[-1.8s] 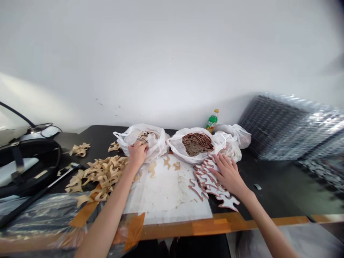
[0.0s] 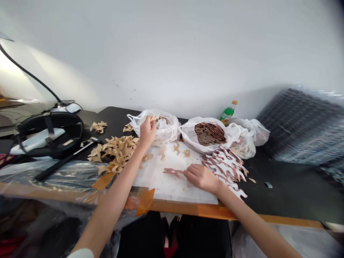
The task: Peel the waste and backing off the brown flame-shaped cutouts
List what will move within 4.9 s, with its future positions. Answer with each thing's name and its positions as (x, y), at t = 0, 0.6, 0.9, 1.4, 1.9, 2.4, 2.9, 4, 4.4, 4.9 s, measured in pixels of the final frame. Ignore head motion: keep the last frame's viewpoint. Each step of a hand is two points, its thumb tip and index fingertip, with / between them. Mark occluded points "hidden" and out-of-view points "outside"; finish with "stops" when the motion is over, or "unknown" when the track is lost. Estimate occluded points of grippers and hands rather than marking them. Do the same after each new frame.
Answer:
white flame-shaped adhesive piece: (156, 118) (185, 137) (191, 144) (194, 145) (192, 146) (190, 148) (189, 147) (188, 146) (186, 147) (184, 145)
tan backing paper: (156, 118) (185, 137) (191, 144) (194, 145) (192, 148) (190, 151) (188, 151) (190, 149) (188, 152) (186, 153)
left hand: (154, 122)/(156, 121) (187, 138)/(187, 145) (193, 146)/(194, 150) (195, 148)/(192, 155) (194, 149)/(194, 146) (190, 148)/(190, 144) (189, 147)/(187, 144) (186, 143)/(185, 142) (186, 143)/(185, 142) (184, 141)/(182, 138)
right hand: (188, 174)/(187, 178) (196, 139)/(194, 135) (197, 142)/(194, 138) (200, 142)/(196, 142) (195, 144)/(193, 146) (194, 146)/(192, 147) (192, 148)/(190, 149) (192, 148)/(191, 142) (190, 150)/(189, 152) (187, 153)/(187, 156)

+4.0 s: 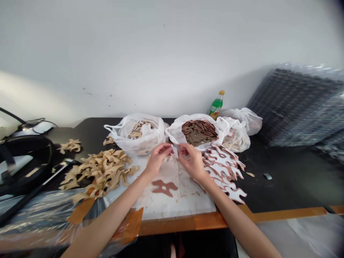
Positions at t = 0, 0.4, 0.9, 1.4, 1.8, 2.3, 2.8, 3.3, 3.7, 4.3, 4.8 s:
white flame-shaped adhesive piece: (175, 151) (173, 153) (170, 152) (154, 138) (132, 132) (126, 153) (159, 164) (163, 179) (163, 177) (165, 192) (164, 191)
tan backing paper: (178, 155) (175, 158) (174, 160) (163, 175) (141, 164) hidden hidden hidden hidden hidden hidden
left hand: (172, 149)/(172, 147) (172, 149)/(171, 147) (169, 147)/(167, 143) (153, 136)/(150, 134) (128, 129)/(131, 121) (96, 139)/(112, 131) (158, 151)/(160, 167) (167, 160)/(165, 175) (162, 160)/(166, 168) (166, 199)/(165, 184) (162, 196)/(164, 187)
right hand: (180, 153)/(177, 147) (178, 156)/(177, 158) (175, 160)/(175, 163) (168, 174)/(167, 177) (144, 167)/(143, 161) (147, 155)/(138, 157) (158, 188)/(151, 177) (161, 191)/(158, 181) (168, 189)/(165, 182) (175, 197)/(169, 190) (170, 195)/(165, 190)

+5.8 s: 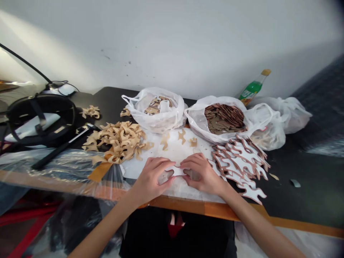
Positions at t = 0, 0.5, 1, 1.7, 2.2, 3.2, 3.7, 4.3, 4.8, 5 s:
brown flame-shaped cutout: (178, 173) (177, 172) (177, 173) (177, 172) (177, 172) (179, 171) (179, 171) (174, 203) (254, 150) (246, 150)
white flame-shaped adhesive piece: (178, 171) (177, 171) (177, 171) (177, 171) (177, 171) (179, 170) (179, 170) (174, 202) (255, 149) (247, 149)
left hand: (172, 175)/(176, 165) (173, 174)/(176, 169) (173, 174)/(176, 169) (174, 175)/(176, 169) (175, 175)/(175, 168) (179, 197)/(182, 173) (172, 195)/(174, 180) (163, 154)/(163, 156) (167, 136)/(166, 139) (171, 135)/(170, 137)
right hand: (184, 176)/(180, 170) (183, 176)/(180, 171) (183, 176)/(180, 173) (183, 175)/(180, 172) (183, 175)/(181, 172) (182, 195)/(178, 171) (188, 186)/(185, 171) (177, 214)/(171, 204) (245, 160)/(242, 152) (243, 156)/(238, 148)

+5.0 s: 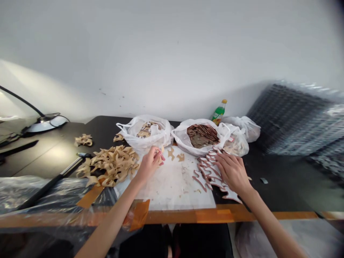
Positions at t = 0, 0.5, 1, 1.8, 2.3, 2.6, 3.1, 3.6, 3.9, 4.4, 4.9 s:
brown flame-shaped cutout: hidden (191, 132) (194, 135) (173, 191) stops
white flame-shaped adhesive piece: (161, 153) (167, 155) (167, 152) (175, 157) (176, 161) (176, 161) (176, 163) (178, 159) (178, 158) (179, 161) (176, 161)
tan backing paper: (161, 153) (167, 155) (167, 152) (175, 157) (176, 161) (176, 161) (176, 163) (178, 159) (178, 158) (179, 161) (176, 161)
left hand: (161, 152)/(161, 154) (167, 157)/(168, 160) (166, 155)/(169, 155) (175, 160)/(179, 159) (178, 166)/(184, 159) (176, 166)/(181, 157) (177, 169)/(181, 160) (174, 171)/(178, 154) (173, 170)/(178, 154) (174, 170)/(180, 154) (174, 161)/(176, 153)
right hand: (218, 162)/(214, 156) (192, 133)/(192, 134) (197, 133)/(198, 138) (179, 155)/(177, 152) (182, 158)/(177, 155) (182, 158)/(177, 153) (182, 159)/(177, 156) (182, 157)/(178, 154) (182, 157)/(178, 155) (183, 158)/(180, 160) (179, 162)/(177, 163)

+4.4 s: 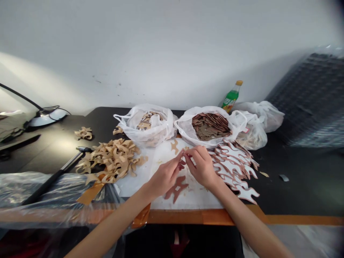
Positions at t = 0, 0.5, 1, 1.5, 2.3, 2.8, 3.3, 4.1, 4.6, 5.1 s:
white flame-shaped adhesive piece: (183, 158) (179, 158) (177, 157) (179, 160) (174, 160) (175, 158) (172, 153) (119, 144) (115, 170) (144, 159)
tan backing paper: (183, 158) (179, 158) (177, 157) (177, 163) (174, 165) (175, 163) (174, 163) (164, 174) (144, 160) hidden
left hand: (178, 167)/(184, 150) (177, 158)/(180, 148) (176, 158)/(181, 159) (178, 160)/(180, 154) (174, 155)/(174, 153) (175, 155)/(174, 152) (170, 151)/(170, 149) (113, 135)/(114, 136) (108, 165)/(104, 158) (134, 159)/(130, 153)
right hand: (187, 155)/(184, 157) (183, 159)/(180, 160) (183, 158)/(180, 160) (184, 159)/(182, 161) (182, 164)/(178, 165) (181, 163)/(176, 156) (180, 168)/(175, 165) (171, 170)/(168, 171) (150, 155)/(146, 156) (155, 154)/(149, 149)

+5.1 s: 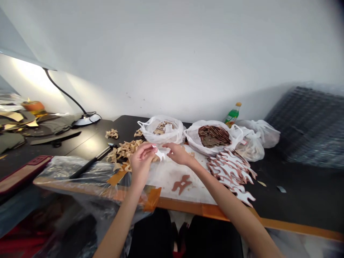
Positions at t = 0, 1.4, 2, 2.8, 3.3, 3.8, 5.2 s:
white flame-shaped adhesive piece: (161, 153) (183, 167) (179, 170) (183, 175) (183, 177) stops
left hand: (157, 149)/(154, 146) (182, 166)/(183, 163) (175, 169)/(179, 164) (180, 178)/(185, 171) (181, 179)/(187, 168) (179, 180)/(183, 163) (177, 181)/(183, 166)
right hand: (167, 153)/(163, 148) (187, 167)/(185, 171) (182, 188)/(181, 176) (186, 180)/(185, 171) (187, 181)/(185, 175) stops

